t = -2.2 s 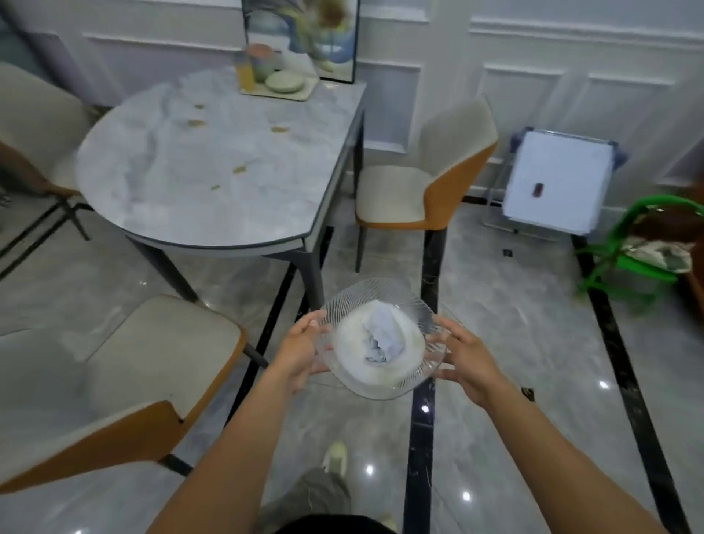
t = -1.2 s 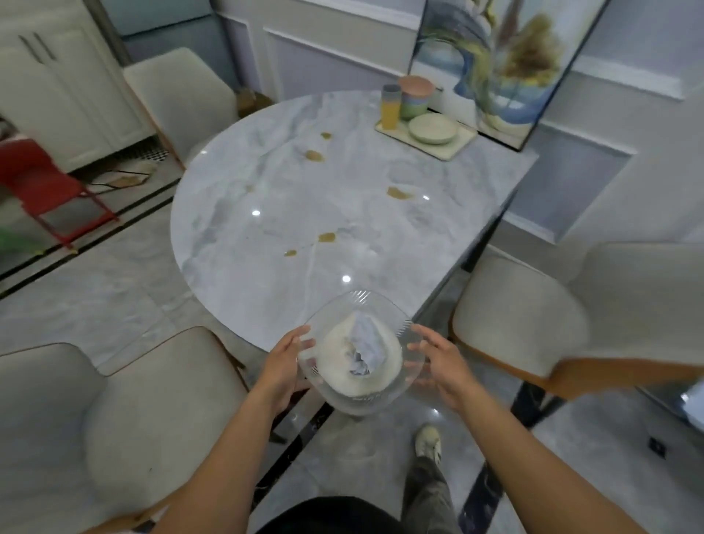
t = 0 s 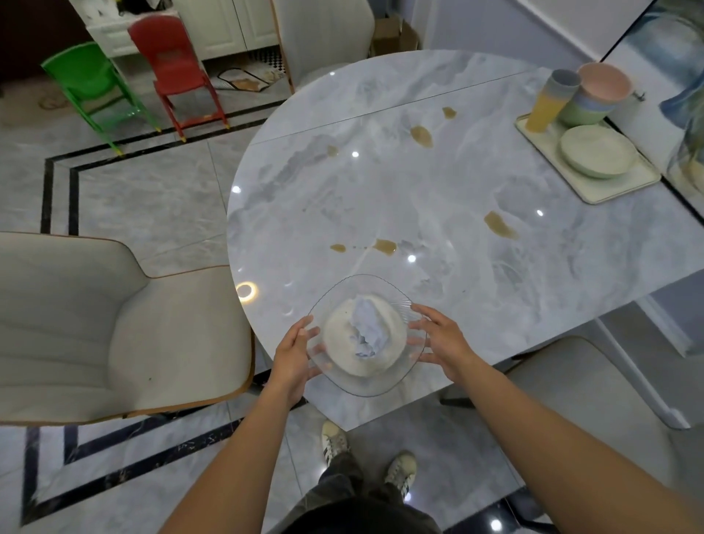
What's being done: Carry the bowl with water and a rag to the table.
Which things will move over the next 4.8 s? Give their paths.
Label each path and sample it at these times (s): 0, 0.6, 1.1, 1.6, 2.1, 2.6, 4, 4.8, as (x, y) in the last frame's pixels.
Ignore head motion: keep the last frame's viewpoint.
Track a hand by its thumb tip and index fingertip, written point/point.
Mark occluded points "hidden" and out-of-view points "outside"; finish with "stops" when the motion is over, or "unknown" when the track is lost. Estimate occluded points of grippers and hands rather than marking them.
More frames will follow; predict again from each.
light blue rag: (367, 328) (364, 330) (360, 322) (368, 336) (354, 324) (351, 323) (356, 332) (359, 333)
left hand: (306, 328)/(314, 318) (306, 330)/(315, 321) (288, 326)/(294, 315) (306, 325)/(314, 318) (315, 337)/(305, 317) (310, 332)/(307, 327) (349, 305)/(362, 309) (354, 307)/(357, 318)
right hand: (415, 321)/(409, 306) (389, 322)/(393, 311) (379, 337)/(377, 335) (381, 326)/(384, 321) (378, 343)/(359, 321) (371, 353)/(350, 339) (353, 328)/(355, 320) (391, 315)/(384, 319)

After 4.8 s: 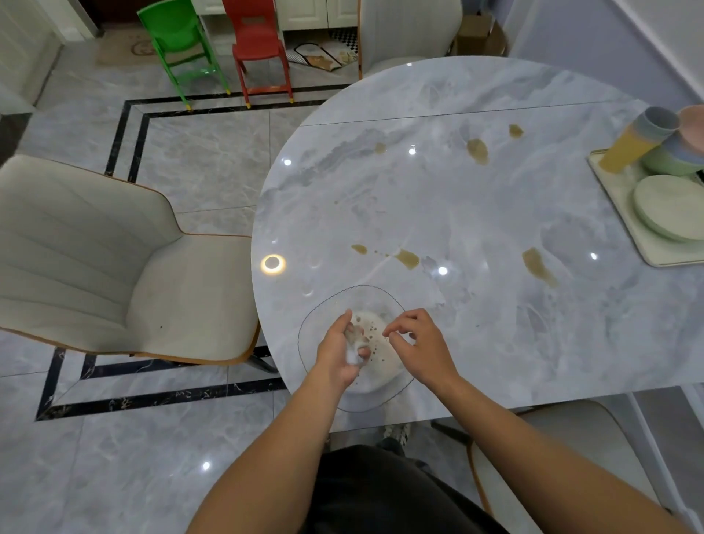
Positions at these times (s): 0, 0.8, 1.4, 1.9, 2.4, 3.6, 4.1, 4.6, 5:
light blue rag: (354, 342) (359, 344) (353, 342) (356, 345) (355, 343) (355, 330) (364, 323) (378, 316) (374, 325)
left hand: (357, 314)/(357, 327) (349, 312)/(360, 331) (344, 316)/(359, 333) (367, 318)/(366, 321) (362, 323)/(364, 318) (357, 301)/(353, 316) (372, 316)/(367, 318) (364, 281)/(376, 292) (361, 286)/(366, 304)
right hand: (391, 334)/(382, 336) (402, 338)/(392, 340) (398, 335)/(388, 337) (406, 322)/(397, 325) (417, 319)/(409, 323) (392, 344)/(388, 342) (382, 322)/(382, 322) (414, 281)/(412, 293) (386, 312)/(398, 301)

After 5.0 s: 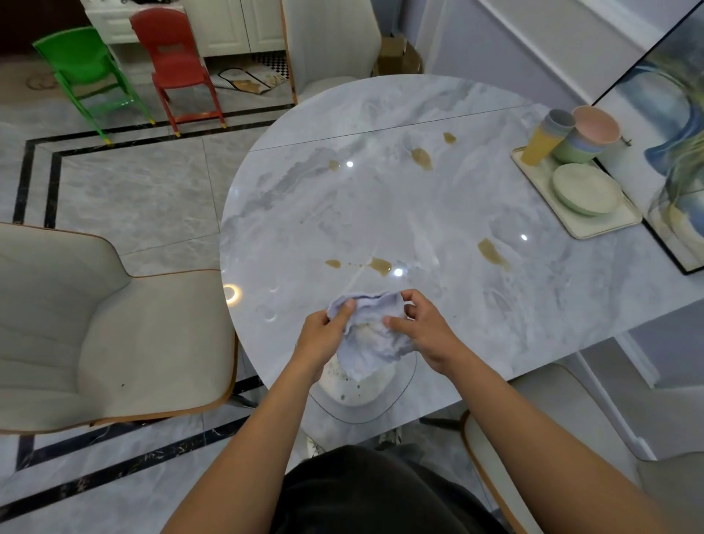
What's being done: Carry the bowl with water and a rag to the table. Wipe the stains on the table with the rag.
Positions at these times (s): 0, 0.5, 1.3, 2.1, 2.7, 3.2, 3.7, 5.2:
light blue rag: (371, 333) (390, 332) (449, 256) (434, 243) (448, 234) (452, 260) (492, 269) (493, 253)
left hand: (354, 298)/(359, 314) (371, 316)/(372, 305) (431, 246)/(438, 253) (346, 239)/(345, 240) (403, 220)/(442, 225) (440, 242)/(449, 253) (475, 267)/(470, 273) (461, 289)/(460, 279)
right hand: (381, 319)/(388, 306) (414, 294)/(414, 309) (438, 273)/(443, 258) (485, 186)/(486, 191) (449, 189)/(444, 202) (462, 227)/(467, 236) (510, 253)/(502, 247) (480, 259)/(490, 236)

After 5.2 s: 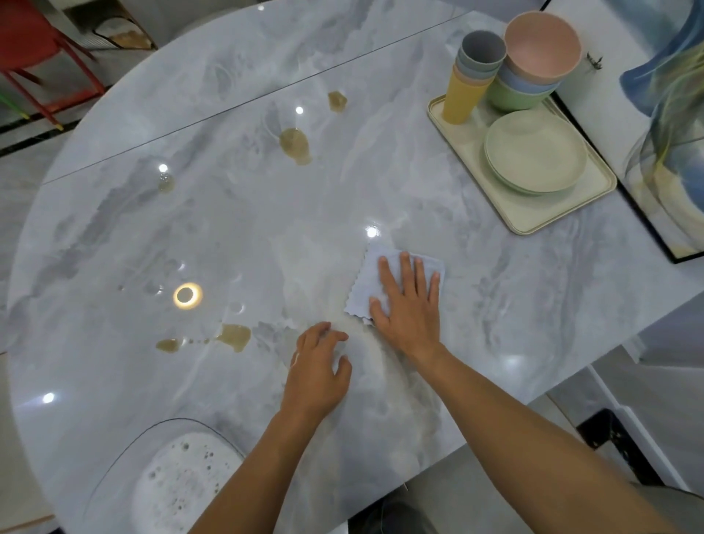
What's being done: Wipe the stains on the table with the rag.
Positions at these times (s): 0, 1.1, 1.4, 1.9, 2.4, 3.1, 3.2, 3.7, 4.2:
light blue rag: (393, 286) (367, 289) (358, 303) (358, 302) (315, 318) (242, 338) (231, 339) (169, 342) (151, 350)
left hand: (343, 357)/(344, 337) (325, 344)/(331, 328) (318, 340)/(323, 327) (275, 341)/(282, 326) (178, 362)/(187, 344) (103, 411)/(114, 398) (104, 417)/(113, 407) (69, 442)/(81, 432) (56, 448)/(69, 440)
right hand: (375, 299)/(388, 260) (344, 303)/(354, 260) (341, 317)/(340, 273) (333, 306)/(362, 261) (308, 323)/(316, 284) (237, 335)/(250, 301) (225, 334)/(236, 301) (159, 338)/(160, 313) (141, 356)/(134, 325)

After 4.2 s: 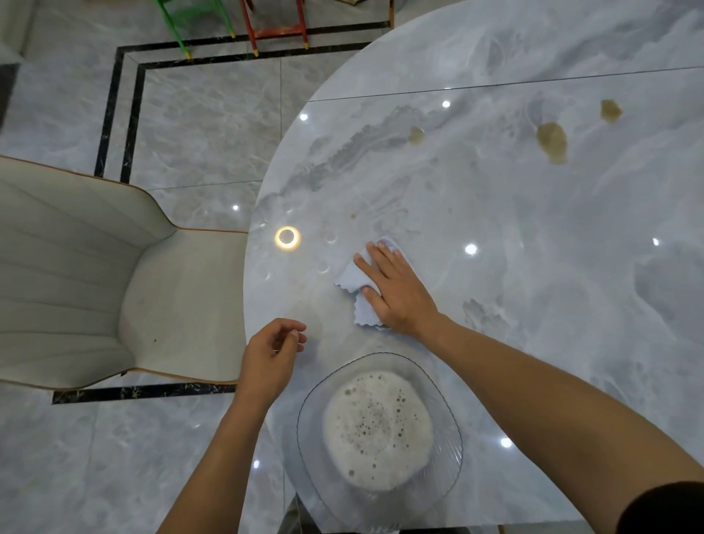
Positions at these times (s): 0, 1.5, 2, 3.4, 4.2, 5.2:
light blue rag: (372, 282) (356, 215) (351, 254) (442, 307) (464, 271) (487, 255)
left hand: (289, 332)/(302, 330) (276, 296)/(289, 293) (289, 301)/(303, 299) (389, 319)/(394, 326) (420, 232)/(433, 235) (348, 123)/(355, 99)
right hand: (366, 284)/(362, 254) (343, 214)/(357, 179) (341, 258)/(346, 219) (437, 305)/(467, 275) (461, 264)/(500, 246) (472, 235)/(518, 236)

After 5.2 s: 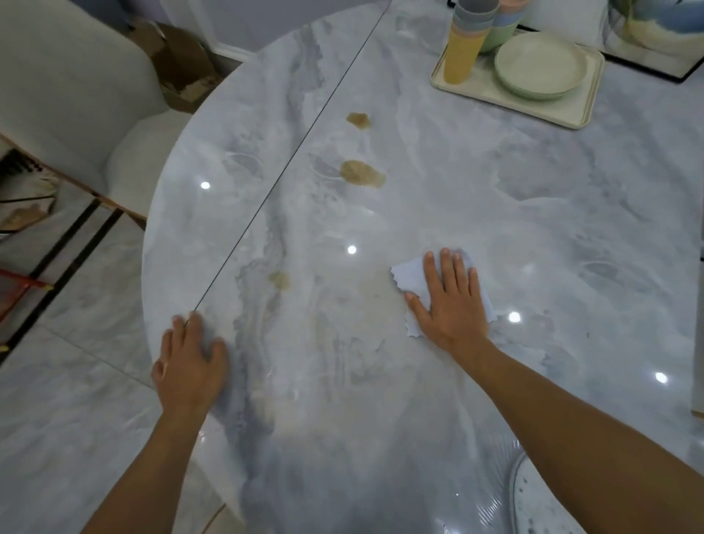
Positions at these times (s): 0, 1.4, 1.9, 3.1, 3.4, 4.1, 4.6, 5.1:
light blue rag: (438, 292) (276, 278) (278, 254) (370, 179) (359, 173) (347, 142) (356, 113) (347, 110)
left hand: (216, 342)/(193, 317) (186, 276)/(188, 263) (219, 197)/(223, 184) (285, 147)/(306, 108) (285, 147)/(306, 108) (288, 136)/(307, 111) (296, 101)/(310, 85) (293, 95)/(304, 81)
right hand: (413, 293)/(434, 256) (267, 263)/(285, 245) (280, 236)/(306, 233) (382, 159)/(394, 163) (365, 156)/(377, 151) (355, 123)/(376, 131) (356, 93)/(371, 94) (332, 98)/(361, 90)

